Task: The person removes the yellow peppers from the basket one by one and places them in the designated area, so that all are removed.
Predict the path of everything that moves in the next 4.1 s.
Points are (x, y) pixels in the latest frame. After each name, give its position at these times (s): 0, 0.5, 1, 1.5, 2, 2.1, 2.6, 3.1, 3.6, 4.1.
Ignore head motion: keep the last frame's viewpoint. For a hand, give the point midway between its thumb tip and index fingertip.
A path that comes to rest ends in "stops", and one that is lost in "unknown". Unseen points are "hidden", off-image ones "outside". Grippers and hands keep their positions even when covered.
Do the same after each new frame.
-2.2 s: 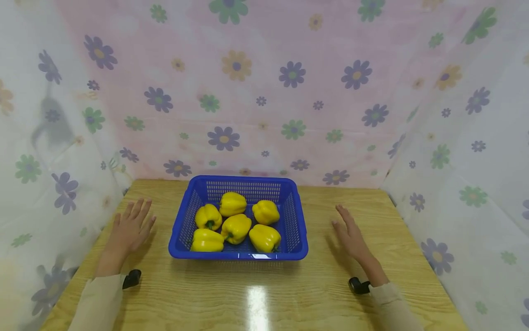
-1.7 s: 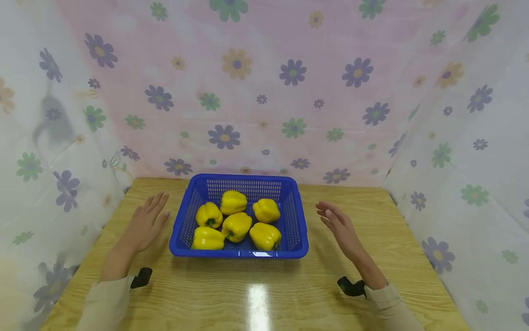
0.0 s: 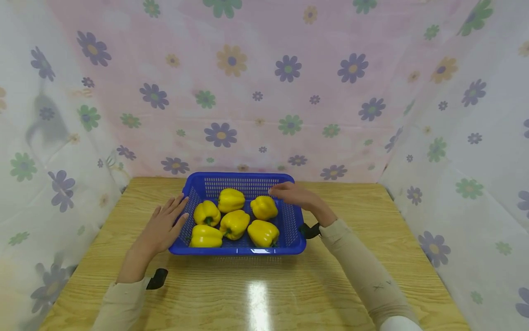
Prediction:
yellow bell pepper: (264, 208) (264, 208) (259, 207) (256, 204) (255, 203) (255, 202) (256, 201) (258, 200) (256, 199) (254, 197)
right hand: (274, 192) (272, 204) (266, 204) (264, 203) (264, 200) (264, 199) (264, 201) (265, 202) (265, 200) (263, 198)

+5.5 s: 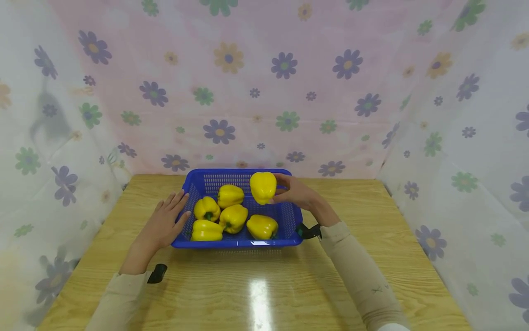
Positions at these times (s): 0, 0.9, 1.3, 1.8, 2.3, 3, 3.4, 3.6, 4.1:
yellow bell pepper: (263, 187) (280, 185) (291, 180) (306, 183) (313, 186) (312, 192) (311, 195) stops
right hand: (272, 189) (290, 189) (300, 183) (315, 186) (321, 189) (321, 194) stops

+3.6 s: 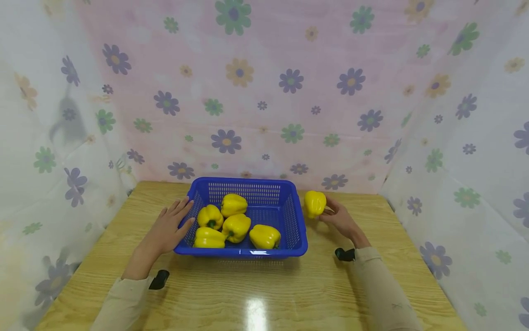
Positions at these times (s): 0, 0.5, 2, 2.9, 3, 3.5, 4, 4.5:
right hand: (323, 206) (321, 206) (322, 208) (323, 194) (320, 192) (300, 185) (274, 183) (251, 197)

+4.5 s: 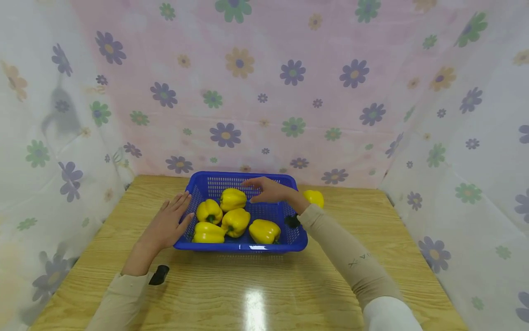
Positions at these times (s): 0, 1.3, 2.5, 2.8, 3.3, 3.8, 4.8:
yellow bell pepper: (233, 200) (233, 199) (245, 202) (245, 202) (247, 203) (251, 202) (252, 196)
right hand: (250, 193) (244, 199) (259, 201) (257, 201) (256, 202) (259, 204) (260, 196)

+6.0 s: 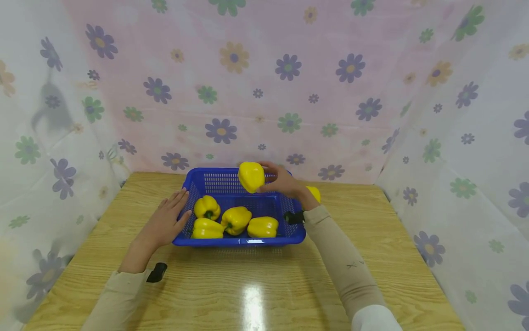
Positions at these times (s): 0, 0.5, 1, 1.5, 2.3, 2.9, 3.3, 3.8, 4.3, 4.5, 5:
yellow bell pepper: (251, 177) (256, 173) (265, 173) (276, 171) (299, 180) (329, 196) (337, 203) (336, 210) (335, 206) (334, 204) (332, 201)
right hand: (260, 177) (266, 174) (273, 174) (285, 173) (309, 183) (338, 199) (347, 205) (346, 211) (344, 207) (344, 206) (341, 203)

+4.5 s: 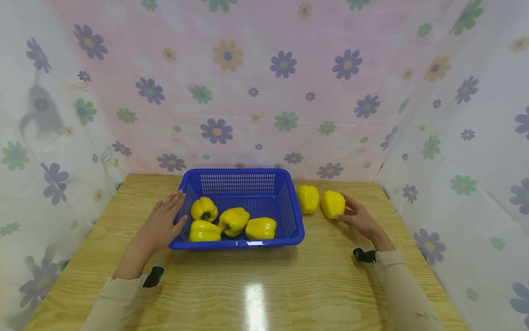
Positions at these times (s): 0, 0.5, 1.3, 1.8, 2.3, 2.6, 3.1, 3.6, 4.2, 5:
right hand: (343, 205) (340, 202) (338, 202) (342, 203) (340, 197) (322, 196) (291, 204) (275, 208) (270, 212) (267, 222)

